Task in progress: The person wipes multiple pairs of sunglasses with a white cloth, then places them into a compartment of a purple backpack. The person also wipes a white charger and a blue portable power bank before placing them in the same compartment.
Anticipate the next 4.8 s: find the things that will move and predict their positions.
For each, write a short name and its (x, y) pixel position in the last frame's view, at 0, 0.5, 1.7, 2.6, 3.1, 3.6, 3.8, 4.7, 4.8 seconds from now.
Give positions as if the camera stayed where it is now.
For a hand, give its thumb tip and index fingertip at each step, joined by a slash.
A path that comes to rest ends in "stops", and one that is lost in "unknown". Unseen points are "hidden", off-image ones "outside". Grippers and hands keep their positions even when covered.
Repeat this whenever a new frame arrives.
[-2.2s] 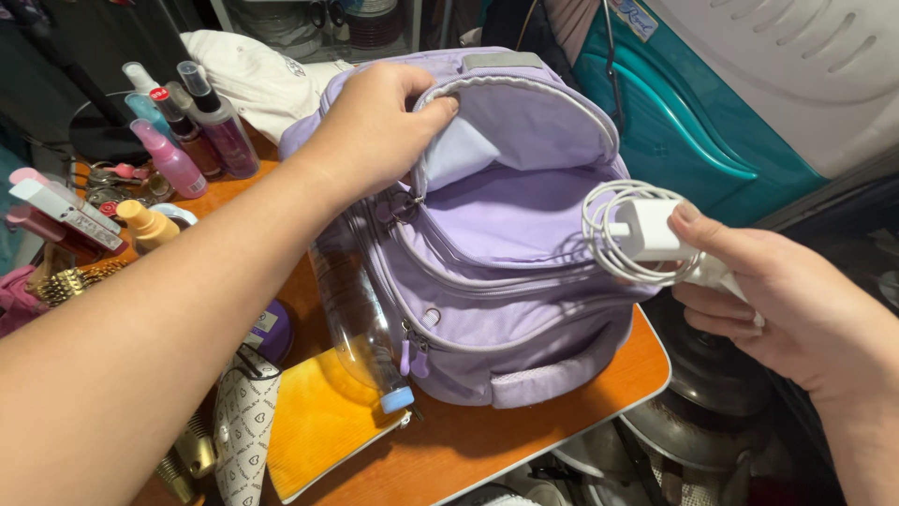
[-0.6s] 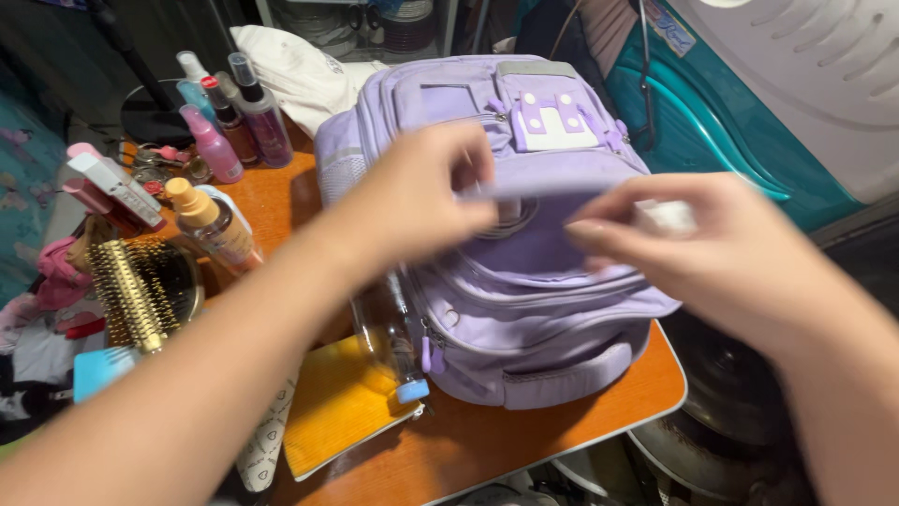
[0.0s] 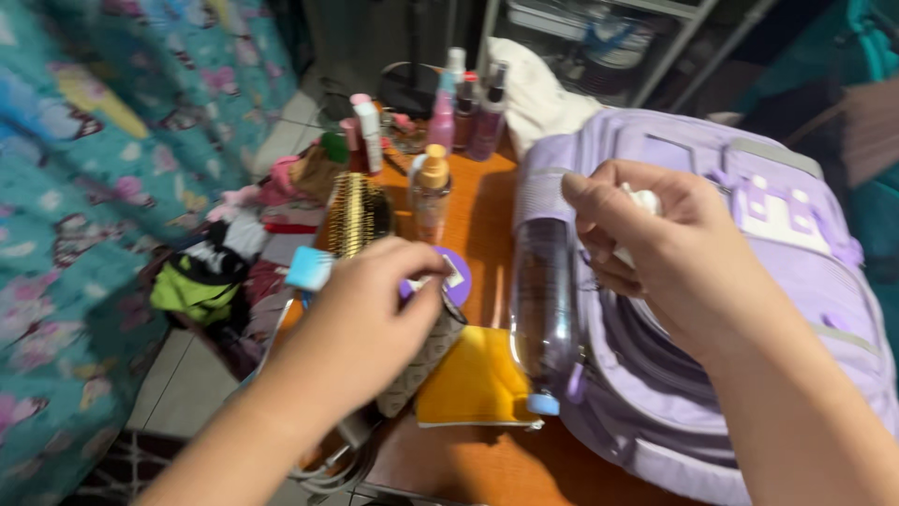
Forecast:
small white cloth: (639, 214) (319, 274) (562, 239) (625, 234) (673, 242) (686, 206) (625, 193) (595, 192) (603, 174)
blue-white charger with blue cable: (310, 268) (277, 284) (413, 202) (607, 206) (619, 205) (641, 220) (646, 191) (579, 171) (591, 181)
left hand: (435, 285)/(438, 271) (266, 304)/(279, 252) (372, 86)/(496, 199) (585, 183)/(649, 190) (569, 189)/(646, 204) (593, 192)/(668, 208) (608, 165)/(679, 177) (545, 150)/(589, 185) (559, 158)/(597, 202)
right hand: (581, 191)/(589, 226) (304, 293)/(290, 271) (541, 176)/(504, 202) (683, 261)/(632, 211) (710, 275)/(660, 216) (715, 249)/(665, 189) (678, 265)/(627, 209) (651, 244)/(605, 180) (662, 237)/(617, 179)

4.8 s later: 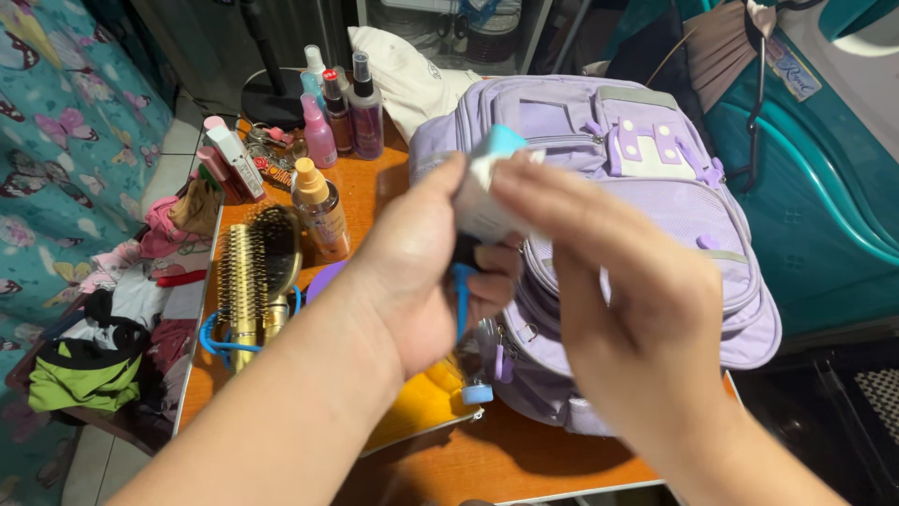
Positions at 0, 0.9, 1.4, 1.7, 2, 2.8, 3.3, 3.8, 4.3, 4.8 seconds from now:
small white cloth: (494, 176) (540, 148) (534, 153) (577, 174) (533, 220) (480, 226) (481, 225) (560, 182) (436, 199) (460, 164)
blue-white charger with blue cable: (492, 180) (516, 185) (523, 163) (528, 165) (495, 178) (456, 173) (449, 180) (422, 203) (436, 204) (454, 202)
left hand: (466, 155)/(509, 196) (487, 162)/(525, 190) (476, 133)/(538, 165) (476, 126)/(512, 161) (439, 117)/(525, 144) (405, 140)/(490, 165) (407, 132)/(494, 163) (355, 151)/(444, 183) (395, 163)/(456, 185) (422, 148)/(469, 173)
right hand: (565, 230)/(507, 180) (579, 192)/(526, 139) (599, 213)/(551, 159) (590, 200)/(570, 140) (565, 243)/(524, 185) (535, 269)/(467, 219) (527, 262)/(462, 212) (584, 220)/(539, 158) (505, 244)/(438, 197) (528, 240)/(459, 190)

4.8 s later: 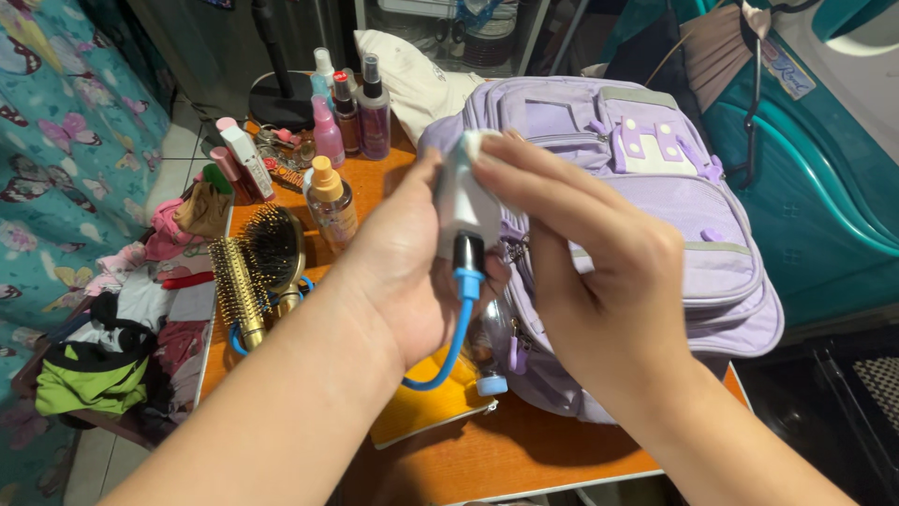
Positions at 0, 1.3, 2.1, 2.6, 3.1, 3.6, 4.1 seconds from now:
small white cloth: (482, 152) (491, 250) (699, 166) (745, 167) (770, 167) (756, 177) (732, 181)
blue-white charger with blue cable: (468, 194) (439, 198) outside (758, 36) (790, 58) (769, 85) (741, 91)
gold round hairbrush: (239, 295) (239, 295) (224, 293) (213, 333) (236, 395) stops
gold paddle hairbrush with black pad: (278, 264) (278, 264) (278, 264) (278, 264) (278, 264) (278, 264) (287, 281)
left hand: (437, 142)/(482, 165) (377, 143)/(444, 184) (183, 255)/(208, 265) (208, 281)/(184, 274) (262, 349)/(254, 301) (279, 370)/(273, 340) (279, 260)/(271, 255)
right hand: (545, 225)/(482, 176) (470, 229)/(447, 232) outside/(674, 21) (790, 20)/(770, 38) (823, 69)/(792, 90) (798, 81)/(771, 112) (766, 85)/(736, 107)

